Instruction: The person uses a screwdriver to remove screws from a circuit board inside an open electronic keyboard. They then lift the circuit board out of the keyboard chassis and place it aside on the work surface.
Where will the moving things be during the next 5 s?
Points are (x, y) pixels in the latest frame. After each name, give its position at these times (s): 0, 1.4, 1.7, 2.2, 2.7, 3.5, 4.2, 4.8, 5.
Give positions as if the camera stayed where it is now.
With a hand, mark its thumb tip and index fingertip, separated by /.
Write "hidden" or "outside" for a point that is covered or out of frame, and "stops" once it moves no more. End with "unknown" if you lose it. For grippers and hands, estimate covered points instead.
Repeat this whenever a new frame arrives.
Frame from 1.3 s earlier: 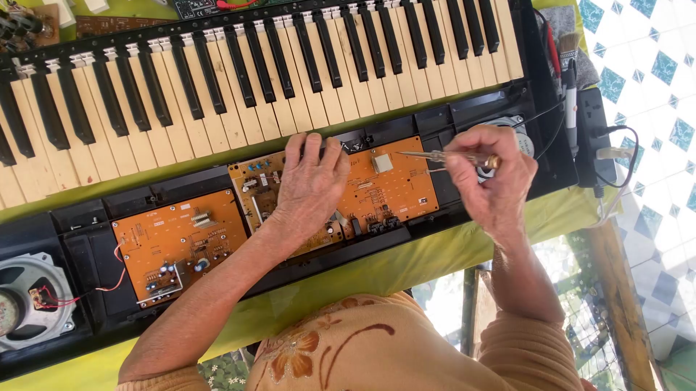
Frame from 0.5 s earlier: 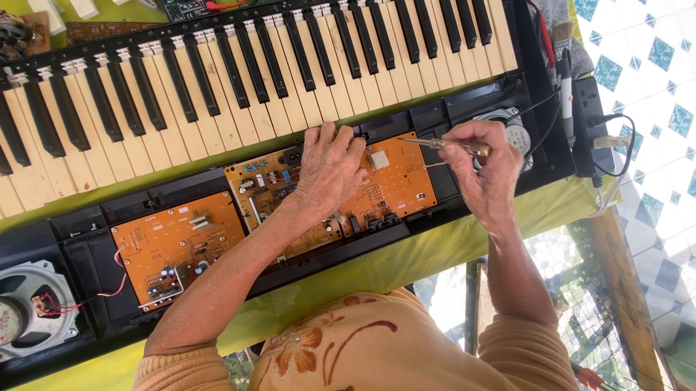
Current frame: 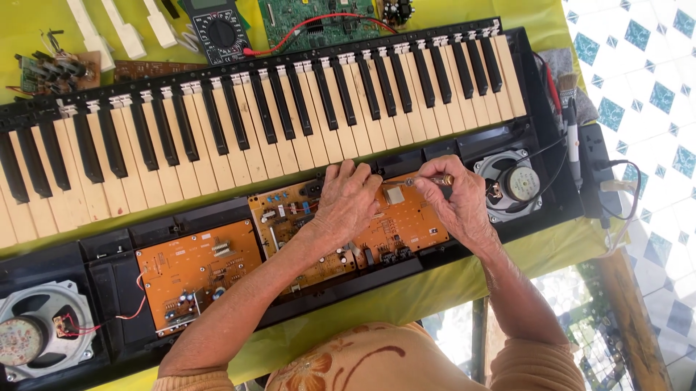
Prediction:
clear-handled tester screwdriver: (419, 181) (417, 180) (416, 177) (412, 166) (418, 165) (403, 171) (398, 168) (393, 165) (396, 161)
left hand: (375, 205)/(374, 184) (363, 200)/(372, 180) (367, 193)/(373, 180) (405, 180)/(399, 175) (407, 181)/(397, 172) (410, 182)/(398, 177) (405, 180)/(395, 177) (399, 181)/(389, 181) (399, 178)/(391, 176)
right hand: (420, 175)/(428, 175) (419, 173)/(426, 175) (414, 170)/(423, 171) (399, 168)/(410, 159) (416, 161)/(421, 150) (397, 166)/(398, 164) (398, 161)/(407, 158) (394, 163)/(389, 157) (393, 155)/(406, 148)

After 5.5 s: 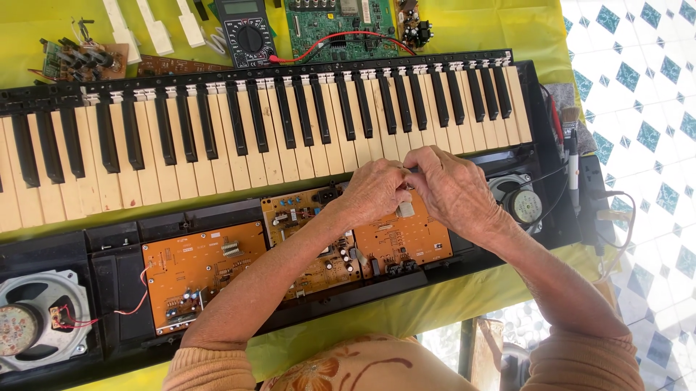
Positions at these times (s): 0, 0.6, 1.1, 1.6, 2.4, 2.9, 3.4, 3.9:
clear-handled tester screwdriver: (413, 175) (414, 175) (426, 176) (433, 182) (444, 183) (443, 184) (450, 185) (454, 184)
left hand: (408, 195)/(400, 193) (409, 198)/(400, 196) (390, 200)/(392, 200) (392, 197)/(396, 192) (394, 192)/(397, 191) (396, 195)/(398, 194) (395, 192)/(401, 191) (388, 185)/(391, 176)
right hand: (410, 173)/(412, 167) (420, 185)/(415, 172) (430, 189)/(424, 175) (437, 189)/(432, 178) (453, 183)/(451, 171) (452, 189)/(449, 177) (464, 188)/(461, 175) (465, 181)/(466, 169)

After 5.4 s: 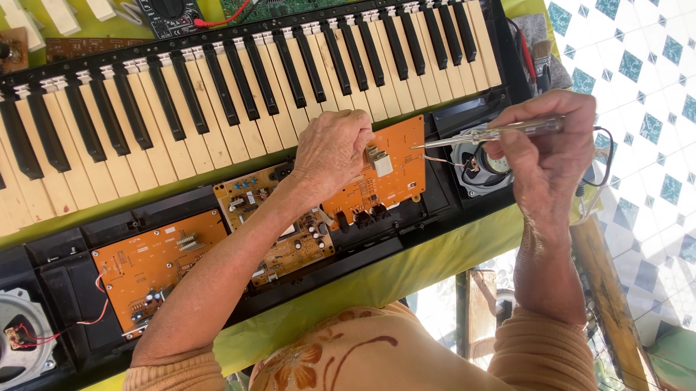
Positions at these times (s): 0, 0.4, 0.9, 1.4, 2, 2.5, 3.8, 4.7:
clear-handled tester screwdriver: (495, 134) (546, 139) (602, 148) (613, 163) (463, 165) (350, 192) (358, 190) (365, 183)
orange circuit board with black jacks and a silver block: (375, 174) (402, 163) (472, 160) (480, 166) stops
left hand: (359, 126)/(356, 148) (375, 123)/(378, 142) (452, 115)/(463, 123) (475, 146)/(469, 133) (427, 166)/(424, 163) (335, 190)/(339, 181) (306, 190)/(309, 188) (316, 193)/(319, 188)
right hand: (510, 122)/(530, 110) (574, 125)/(604, 113) (637, 141)/(655, 135) (647, 160)/(661, 158) (455, 167)/(489, 153) (326, 195)/(329, 185) (340, 190)/(339, 182) (350, 181)/(352, 176)

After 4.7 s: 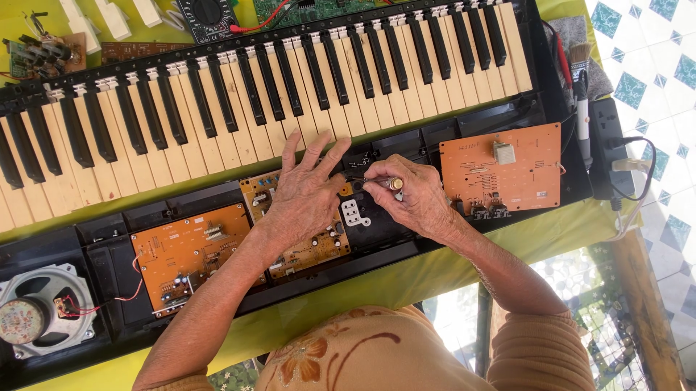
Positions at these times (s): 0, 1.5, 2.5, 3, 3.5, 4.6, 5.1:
left hand: (334, 191)/(337, 186) (287, 217)/(296, 205) (266, 242)/(275, 232) stops

